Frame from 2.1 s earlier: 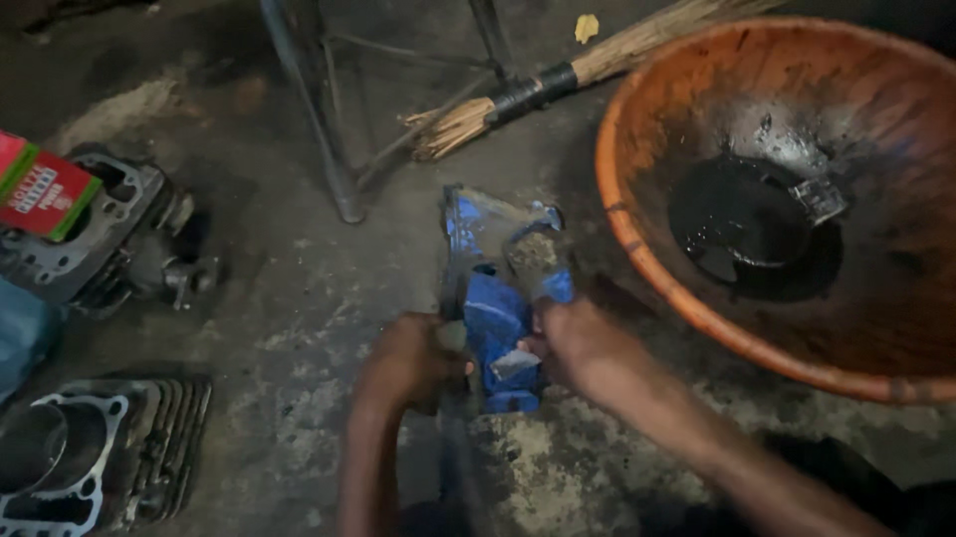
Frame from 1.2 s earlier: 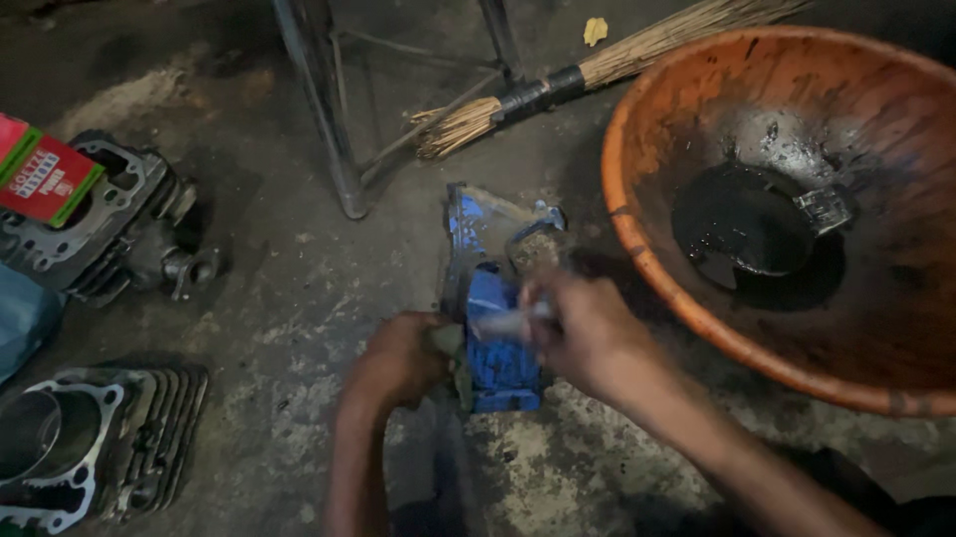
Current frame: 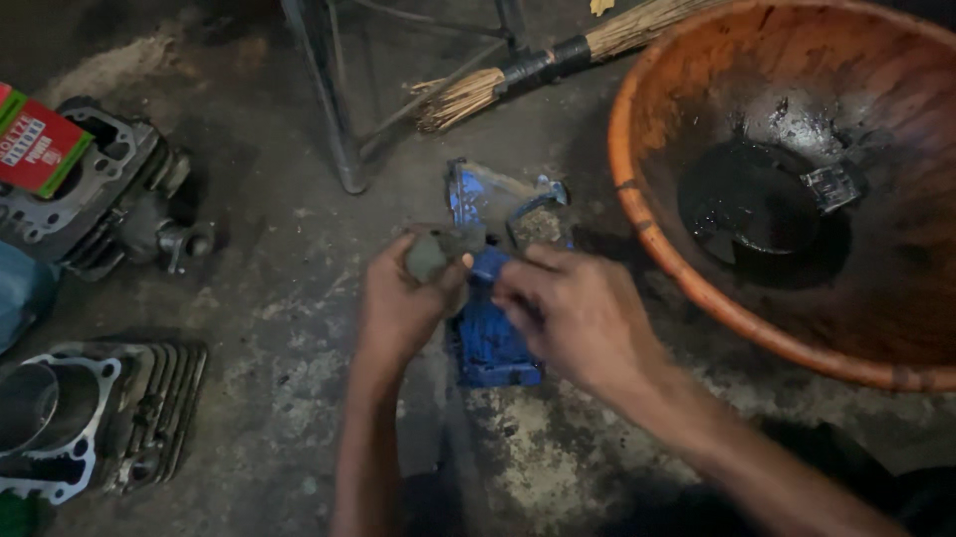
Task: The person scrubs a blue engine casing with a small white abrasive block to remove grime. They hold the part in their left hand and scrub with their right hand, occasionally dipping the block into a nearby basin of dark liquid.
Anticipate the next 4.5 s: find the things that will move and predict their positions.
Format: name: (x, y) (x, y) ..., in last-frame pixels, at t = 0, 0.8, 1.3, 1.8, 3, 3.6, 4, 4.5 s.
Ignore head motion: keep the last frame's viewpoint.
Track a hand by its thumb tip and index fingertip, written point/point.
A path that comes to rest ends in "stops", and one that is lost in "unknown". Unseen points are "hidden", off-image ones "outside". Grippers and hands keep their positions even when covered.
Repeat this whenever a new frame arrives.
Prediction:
right hand: (518, 311)/(516, 298) (553, 335)/(535, 326) (542, 332)/(535, 328) (559, 301)/(558, 291) (567, 312)/(546, 291) (557, 330)/(548, 330) (527, 340)/(528, 342) (544, 320)/(541, 337)

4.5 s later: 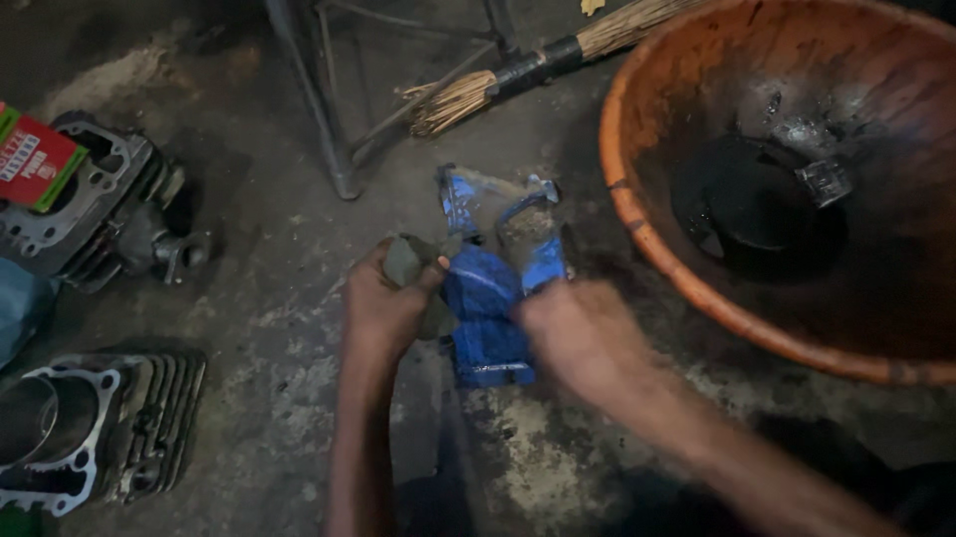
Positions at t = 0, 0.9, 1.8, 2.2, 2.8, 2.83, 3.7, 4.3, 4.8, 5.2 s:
blue engine casing: (494, 279) (504, 281) (491, 306) (488, 304) (487, 306) (489, 305) (489, 308) (486, 305) stops
small white abrasive block: hidden (586, 236) (577, 266) hidden hidden hidden (533, 301) (527, 283) (535, 277) (539, 282)
grey-green rag: (408, 267) (421, 263) (417, 293) (419, 287) (415, 289) (415, 289) (414, 290) (415, 290) (415, 286) (424, 285)
left hand: (443, 263)/(431, 259) (461, 253)/(428, 253) (457, 284)/(455, 295) (461, 283)/(457, 294) (461, 284)/(453, 298) (461, 286)/(453, 300) (461, 288)/(454, 301) (462, 289)/(454, 304) (460, 283)/(449, 296) (465, 286)/(458, 287)
right hand: (536, 324)/(534, 340) (605, 235)/(613, 222) (590, 282)/(584, 270) (578, 329)/(557, 309) (566, 308)/(547, 293) (571, 307)/(549, 293) (549, 323)/(543, 292) (549, 299)/(537, 285) (572, 278)/(552, 243) (582, 294)/(583, 292)

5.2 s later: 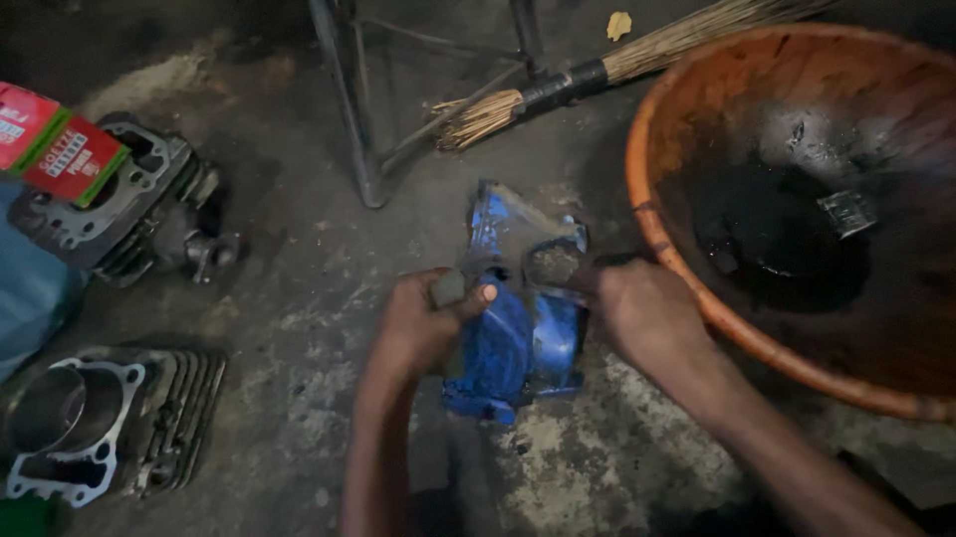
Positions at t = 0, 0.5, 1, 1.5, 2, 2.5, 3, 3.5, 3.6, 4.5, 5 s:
blue engine casing: (514, 307) (516, 310) (518, 309) (513, 309) (516, 306) (509, 307) (519, 317) (517, 323) (515, 322) (523, 331) (523, 329)
small white abrasive block: (559, 292) (557, 295) (569, 315) (553, 317) (548, 300) hidden hidden hidden hidden hidden hidden
left hand: (489, 292)/(480, 293) (491, 293)/(480, 309) (492, 293)/(474, 312) (490, 291)/(476, 308) (488, 290)/(479, 302) (483, 293)/(468, 302) (484, 303)/(481, 306) (493, 297)/(447, 286) (511, 313)/(448, 280) (496, 320)/(481, 315) (498, 314)/(484, 313)
right hand: (601, 306)/(602, 304) (574, 304)/(597, 300) (588, 317)/(581, 308) (573, 309)/(570, 308) (563, 287)/(561, 284) (550, 324)/(525, 289) (593, 314)/(551, 290) (573, 303)/(529, 275) (577, 295)/(530, 265) (543, 270)/(522, 275) (571, 298)/(533, 270)

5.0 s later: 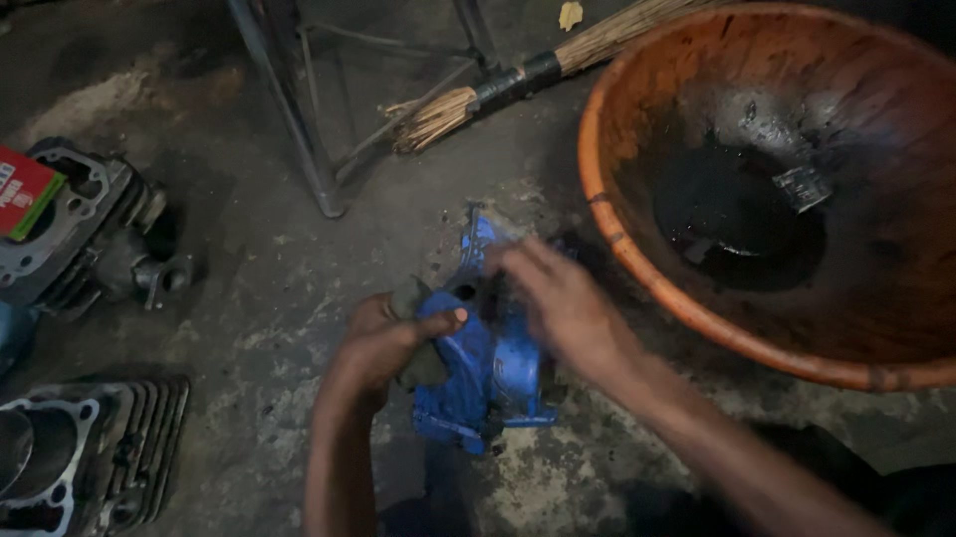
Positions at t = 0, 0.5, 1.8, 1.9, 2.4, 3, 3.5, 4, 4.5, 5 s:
grey-green rag: (414, 313) (408, 311) (414, 354) stops
right hand: (529, 299)/(488, 274) (539, 299)/(490, 270) (526, 291)/(503, 287) (527, 299)/(488, 284) (539, 301)/(495, 283) (537, 283)/(503, 267) (520, 285)/(516, 276) (509, 292)/(504, 281) (527, 296)/(505, 284) (528, 288)/(510, 281)

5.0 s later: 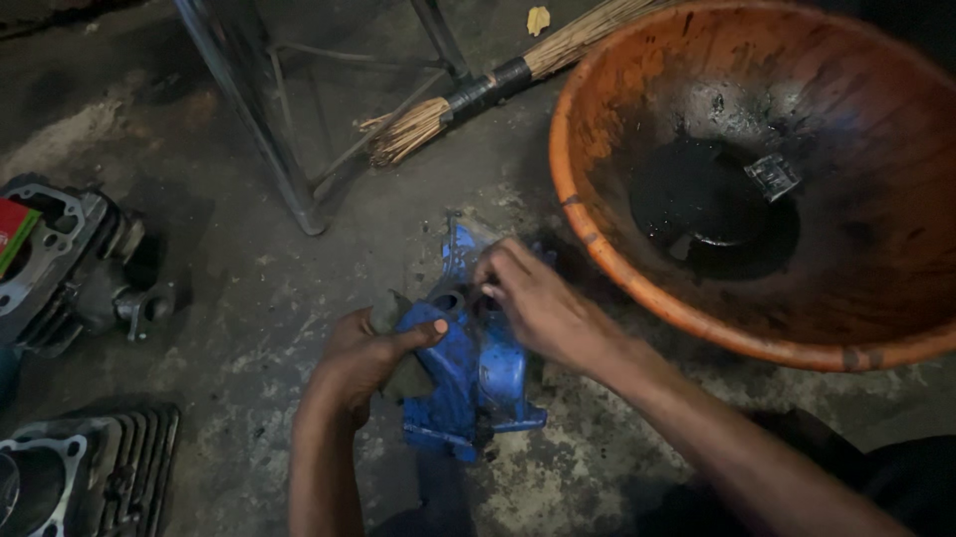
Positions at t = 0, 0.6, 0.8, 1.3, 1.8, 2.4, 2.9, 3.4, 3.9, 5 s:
blue engine casing: (472, 340) (472, 342) (471, 343) (470, 345) (465, 351) (456, 356) stops
small white abrasive block: hidden hidden hidden hidden (491, 287) (469, 320) (468, 304) (468, 287) (492, 277) (465, 292)
grey-green rag: (402, 368) (402, 369) (402, 371) (401, 374) (393, 373) (386, 378) (388, 376) (386, 377) (388, 383) (385, 311)
left hand: (440, 329)/(425, 332) (440, 329)/(426, 331) (438, 331)/(427, 331) (440, 336)/(429, 333) (417, 312)/(412, 321) (382, 287)/(373, 319) (395, 289)/(397, 315) (394, 289)/(400, 318) (403, 297)/(397, 319) (424, 302)/(410, 326)
right hand: (505, 292)/(487, 286) (497, 292)/(482, 283) (495, 285)/(494, 269) (483, 309)/(484, 296) (498, 276)/(491, 254) (479, 313)/(480, 300) (467, 341)/(471, 331) (487, 298)/(491, 283) (497, 277)/(493, 247) (473, 296)/(457, 273)

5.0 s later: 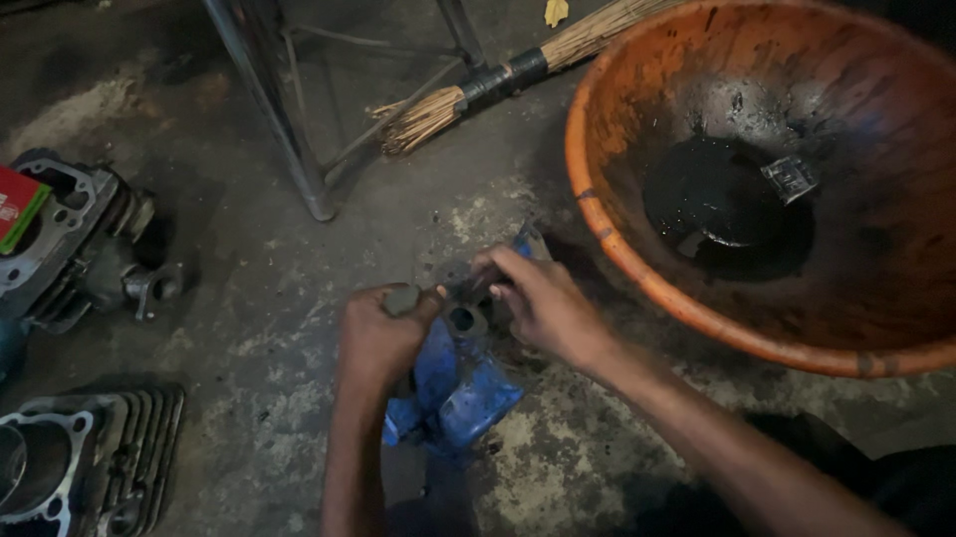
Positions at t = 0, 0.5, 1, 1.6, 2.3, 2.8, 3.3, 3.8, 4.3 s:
blue engine casing: (466, 352) (464, 351) (466, 350) (466, 351) (481, 366) (482, 367) (483, 371) (483, 370) (463, 367)
small white abrasive block: (481, 283) (488, 290) (497, 305) (513, 289) (523, 288) (504, 297) (492, 298) (488, 299) (515, 286)
grey-green rag: (400, 300) (401, 299) (405, 299) (406, 300) (429, 303) (429, 301) (428, 302) (426, 301) (388, 293)
left hand: (439, 292)/(424, 316) (438, 292)/(421, 313) (440, 290)/(424, 313) (442, 293)/(427, 314) (465, 300)/(454, 307) (463, 297)/(449, 309) (466, 295)/(448, 312) (463, 298)/(450, 317) (419, 282)/(397, 288)
right hand: (489, 288)/(474, 264) (497, 304)/(496, 255) (500, 312)/(510, 289) (518, 278)/(515, 287) (525, 284)/(523, 272) (503, 292)/(512, 286) (490, 295)/(483, 269) (485, 300)/(471, 260) (519, 289)/(513, 262)

